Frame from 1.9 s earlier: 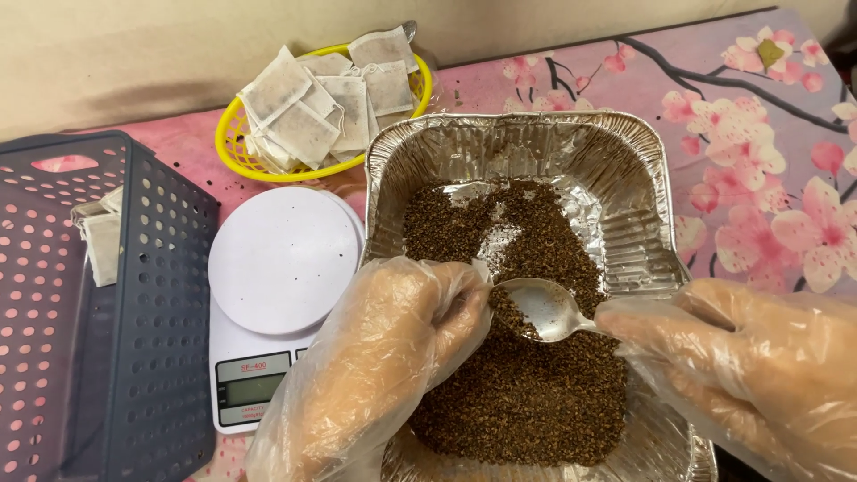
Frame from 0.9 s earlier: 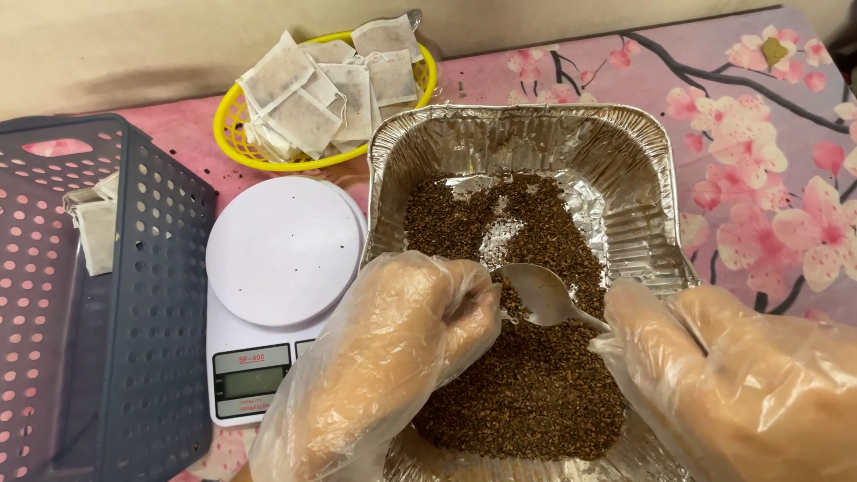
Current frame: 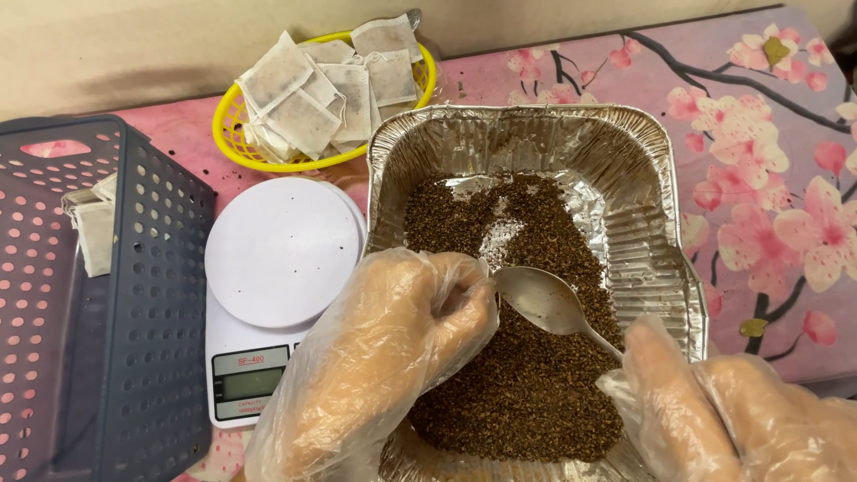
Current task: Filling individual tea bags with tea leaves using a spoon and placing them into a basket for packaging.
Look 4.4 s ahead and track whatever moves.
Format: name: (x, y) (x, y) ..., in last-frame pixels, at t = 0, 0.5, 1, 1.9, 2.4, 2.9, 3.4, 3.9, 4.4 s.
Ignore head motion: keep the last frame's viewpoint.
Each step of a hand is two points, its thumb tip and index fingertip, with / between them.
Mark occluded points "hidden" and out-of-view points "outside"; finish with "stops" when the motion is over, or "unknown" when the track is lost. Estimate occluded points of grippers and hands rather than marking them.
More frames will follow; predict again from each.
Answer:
metal spoon: (569, 316) (558, 305) (541, 300) hidden hidden (522, 298) stops
white drawstring tea bag: (485, 277) (500, 298) (513, 333) (539, 319) (540, 333) (516, 336) (519, 327) (519, 327) (506, 355)
left hand: (470, 306)/(451, 336) (477, 332)/(443, 361) (482, 359)/(443, 379) (496, 329)/(469, 358) (500, 316)/(465, 353) (498, 333)/(482, 368) (502, 348)/(471, 376) (503, 341)/(472, 372) (535, 439)/(536, 295)
right hand: (641, 413)/(632, 348) (607, 334)/(610, 306) (550, 345)/(545, 271) (538, 347)/(525, 263) (533, 367)/(505, 285) (536, 334)/(521, 317) (535, 345)/(496, 333) (523, 334)/(574, 336) (542, 389)/(596, 376)

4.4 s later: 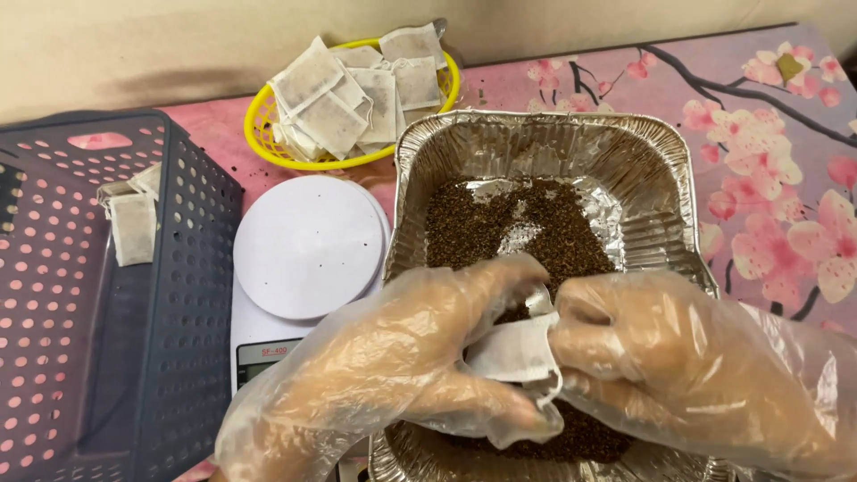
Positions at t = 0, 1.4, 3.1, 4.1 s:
metal spoon: (538, 300) hidden (625, 313) (588, 313)
white drawstring tea bag: (516, 351) (526, 336) (496, 311) (505, 306)
left hand: (544, 429)/(545, 296) (558, 362)/(512, 359) (489, 301)/(459, 314) (524, 349)/(495, 310)
right hand: (550, 384)/(603, 374) (628, 374)/(572, 318) (786, 340)/(767, 319) (646, 326)/(742, 370)

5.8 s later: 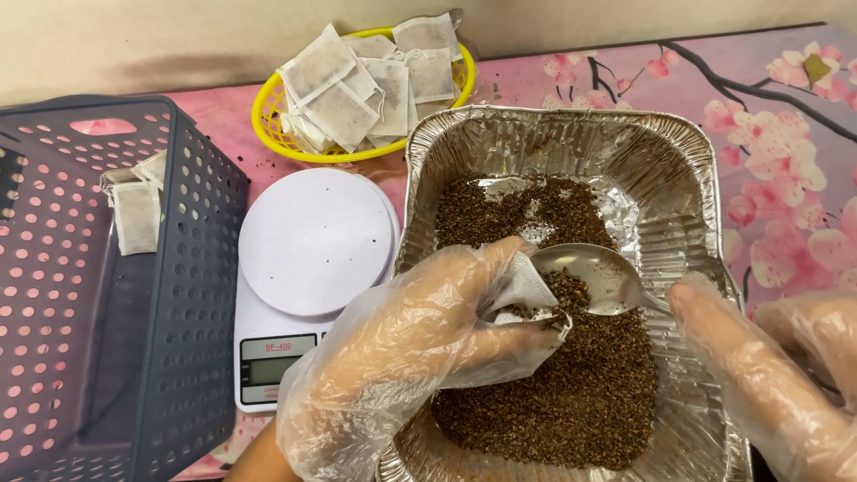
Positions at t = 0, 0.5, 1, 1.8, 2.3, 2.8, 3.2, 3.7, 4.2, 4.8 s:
metal spoon: hidden hidden (619, 241) (597, 278) (585, 299) stops
white drawstring tea bag: (522, 291) (519, 295) (520, 300) (530, 331) (585, 267) (569, 271) (560, 284) (562, 292) (571, 283) (521, 327)
left hand: (556, 337)/(540, 305) (532, 336)/(558, 294) (546, 345)/(530, 332) (518, 352)/(544, 328) (530, 332)/(552, 310) (535, 296)/(527, 305) (561, 331)/(570, 284) (552, 305)/(572, 309) (556, 303)/(567, 300) (483, 336)/(480, 361)

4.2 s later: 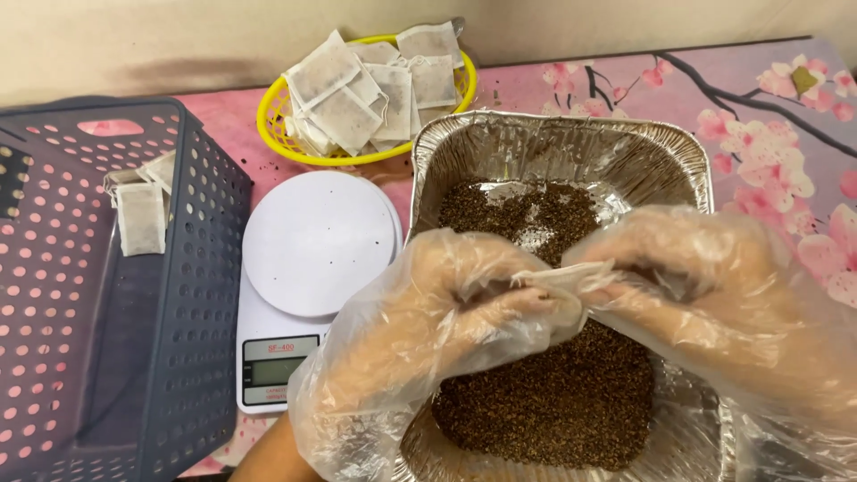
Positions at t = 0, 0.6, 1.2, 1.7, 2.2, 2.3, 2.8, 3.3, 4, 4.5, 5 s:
white drawstring tea bag: (565, 280) (517, 321) (349, 229) (89, 197) (104, 203) (179, 196) (160, 187) stops
white drawstring tea bag: (321, 70) (321, 70) (321, 70) (321, 70) (321, 70) (321, 70) (321, 70) (321, 70) (320, 45) (381, 23) (548, 201)
left hand: (550, 297)/(561, 295) (480, 326)/(477, 352) (182, 452)/(114, 423) (110, 302)/(143, 265) (198, 307)/(239, 264) (211, 265)/(237, 248) (195, 266)/(221, 242) (286, 167)/(306, 123) (315, 179)/(334, 185) (344, 178)/(327, 174) (450, 361)/(431, 337)
right hand: (587, 300)/(562, 275) (547, 318)/(519, 301) (448, 194)/(413, 191) (118, 156)/(132, 179) (205, 209)/(149, 163) (216, 165)/(216, 174) (230, 59)/(242, 58) (369, 54)/(390, 65) (355, 40)/(349, 55) (419, 14)/(424, 36) (601, 205)/(581, 213)

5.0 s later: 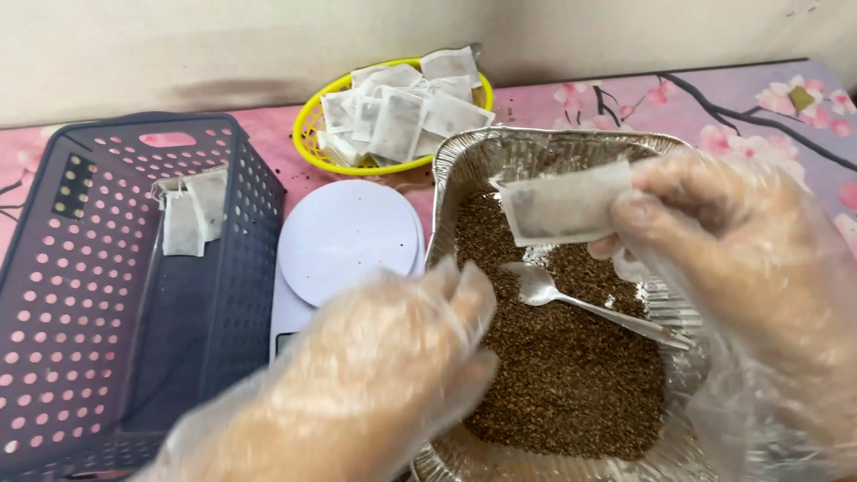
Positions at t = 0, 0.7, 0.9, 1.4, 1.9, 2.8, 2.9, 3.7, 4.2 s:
white drawstring tea bag: (565, 205) (543, 308) (545, 308) (551, 255) (554, 268) (571, 284) stops
left hand: (475, 353)/(456, 333) (561, 281)/(577, 292) (563, 291)/(573, 288) (561, 240)/(553, 245) (541, 253)/(564, 255) (570, 277)/(573, 294) (567, 279)/(575, 287) (571, 284)/(568, 304) (576, 273)/(577, 297)
right hand: (614, 208)/(595, 216) (575, 367)/(566, 326) (622, 294)/(596, 268) (584, 267)/(560, 228) (612, 251)/(586, 246) (596, 281)/(567, 280) (598, 283)/(571, 291) (588, 292)/(587, 317) (595, 296)/(584, 314)

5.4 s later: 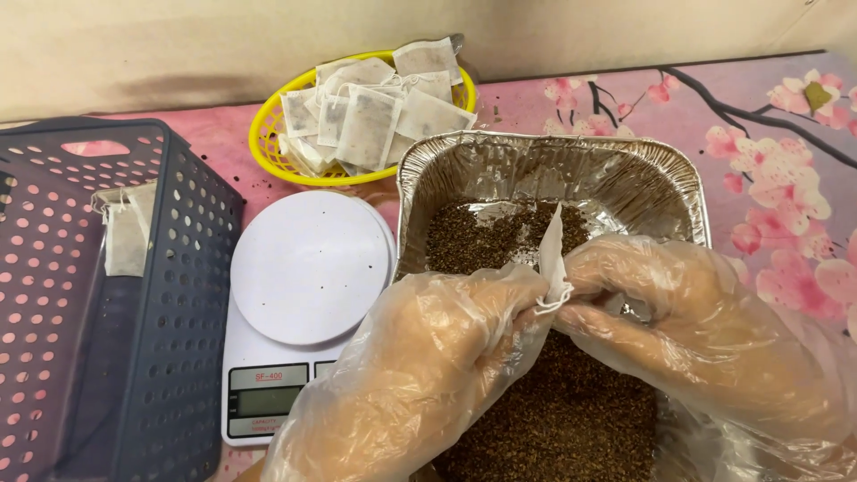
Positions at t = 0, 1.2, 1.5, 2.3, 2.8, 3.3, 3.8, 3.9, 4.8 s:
white drawstring tea bag: (552, 257) (550, 251) (544, 251) (511, 266) (547, 274) (535, 270) (516, 285) (514, 280) (498, 269)
left hand: (536, 324)/(559, 335) (546, 282)/(578, 291) (528, 324)/(552, 320) (519, 321)/(507, 340) (551, 342)/(545, 327) (525, 336)/(504, 342) (515, 328)/(499, 351) (510, 319)/(509, 337) (503, 304)/(480, 325)
right hand: (557, 315)/(534, 309) (561, 312)/(541, 299) (562, 301)/(551, 294) (563, 304)/(545, 299) (553, 336)/(538, 314) (569, 331)/(574, 305) (557, 301)/(557, 299) (557, 299)/(550, 293) (571, 335)/(590, 372)

